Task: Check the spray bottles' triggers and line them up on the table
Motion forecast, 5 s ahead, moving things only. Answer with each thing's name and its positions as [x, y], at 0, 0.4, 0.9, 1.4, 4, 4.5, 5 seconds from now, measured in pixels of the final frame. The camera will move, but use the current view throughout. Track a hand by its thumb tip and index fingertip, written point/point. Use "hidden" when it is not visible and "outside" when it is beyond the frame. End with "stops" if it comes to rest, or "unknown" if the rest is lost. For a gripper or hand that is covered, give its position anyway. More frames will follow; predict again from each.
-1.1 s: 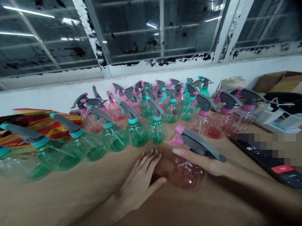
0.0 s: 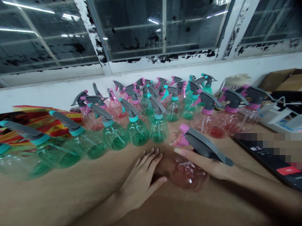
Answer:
pink spray bottle with grey head: [192, 159] [193, 161] [193, 160] [193, 160] [195, 162] [194, 152] hidden
right hand: [176, 150]/[176, 148] [178, 152]/[175, 147] [180, 152]/[174, 136] [179, 150]/[175, 141] [189, 164]/[184, 129] [195, 161]/[193, 141] unknown

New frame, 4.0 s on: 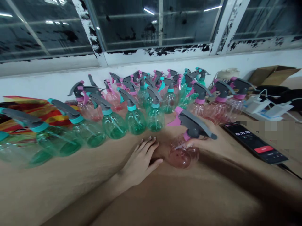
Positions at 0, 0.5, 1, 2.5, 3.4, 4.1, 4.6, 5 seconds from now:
pink spray bottle with grey head: [186, 141] [186, 135] hidden [177, 108] stops
pink spray bottle with grey head: [198, 105] [198, 105] [198, 105] [203, 110] [176, 158] [178, 154] [183, 148] [180, 143]
left hand: [162, 160]/[159, 144] [162, 160]/[159, 145] [161, 160]/[158, 144] [155, 156]/[157, 141] [172, 185]/[164, 145] [169, 190]/[169, 149] [165, 183]/[165, 145] [164, 185]/[163, 145]
right hand: [182, 143]/[178, 115] [187, 143]/[186, 126] unknown

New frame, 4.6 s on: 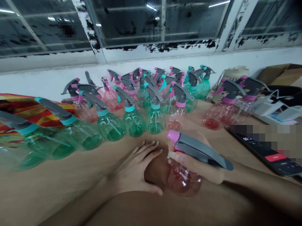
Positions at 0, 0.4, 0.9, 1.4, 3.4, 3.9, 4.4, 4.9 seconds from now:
pink spray bottle with grey head: [187, 165] [185, 159] [184, 160] [185, 158] hidden [185, 156] stops
left hand: [164, 195]/[165, 150] [163, 197]/[163, 150] [163, 195]/[163, 152] [162, 195]/[162, 152] [162, 192]/[162, 153] [162, 190]/[163, 153] [161, 188]/[162, 154] [161, 187]/[162, 154]
right hand: [173, 156]/[181, 164] [170, 154]/[165, 148] [173, 154]/[164, 147] [170, 147]/[173, 151] unknown

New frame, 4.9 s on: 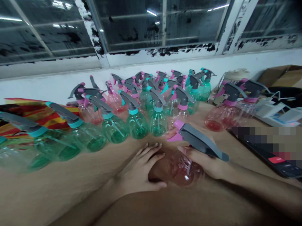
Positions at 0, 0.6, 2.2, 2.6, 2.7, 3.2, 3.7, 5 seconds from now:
pink spray bottle with grey head: [189, 157] [189, 157] [208, 135] [205, 116] [202, 113] [201, 108] stops
pink spray bottle with grey head: [225, 109] [225, 109] [225, 109] [225, 109] [225, 109] [225, 109] [226, 108] [179, 174]
left hand: [165, 188]/[165, 155] [165, 186]/[165, 155] [163, 183]/[164, 156] [161, 181]/[165, 156] [160, 180]/[165, 155] [159, 178]/[164, 154] [159, 176]/[164, 153] [180, 202]/[171, 156]

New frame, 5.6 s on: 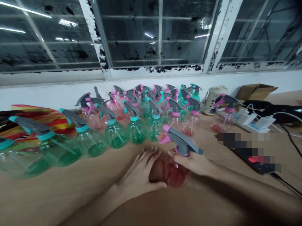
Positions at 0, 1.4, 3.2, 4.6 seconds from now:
left hand: [166, 188]/[162, 155] [158, 178]/[158, 154] stops
right hand: [173, 152]/[179, 154] [166, 148]/[159, 139] unknown

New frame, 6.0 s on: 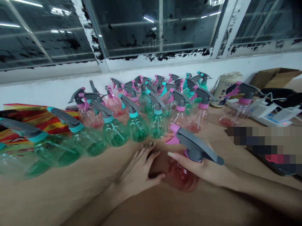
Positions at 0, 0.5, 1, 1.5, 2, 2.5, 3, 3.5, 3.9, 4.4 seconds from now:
pink spray bottle with grey head: [187, 161] [188, 159] [189, 161] [190, 162] [231, 131] [224, 112] [216, 107] stops
pink spray bottle with grey head: [240, 107] [240, 107] [240, 107] [240, 107] [240, 107] [240, 107] [239, 103] [237, 104] [244, 100] [202, 141]
left hand: [162, 176]/[160, 152] [162, 176]/[160, 152] [162, 176]/[160, 153] [163, 175]/[160, 153] [159, 170]/[158, 152] [154, 166]/[157, 149] [152, 167]/[156, 148] [150, 167]/[154, 146] unknown
right hand: [171, 154]/[170, 147] [173, 149]/[181, 152] [170, 169]/[169, 148] [193, 167]/[188, 152] [235, 128]/[231, 127] [226, 108]/[225, 107] [217, 104]/[216, 102] [243, 97]/[248, 96] [252, 89]/[252, 95] [199, 135]/[199, 122]

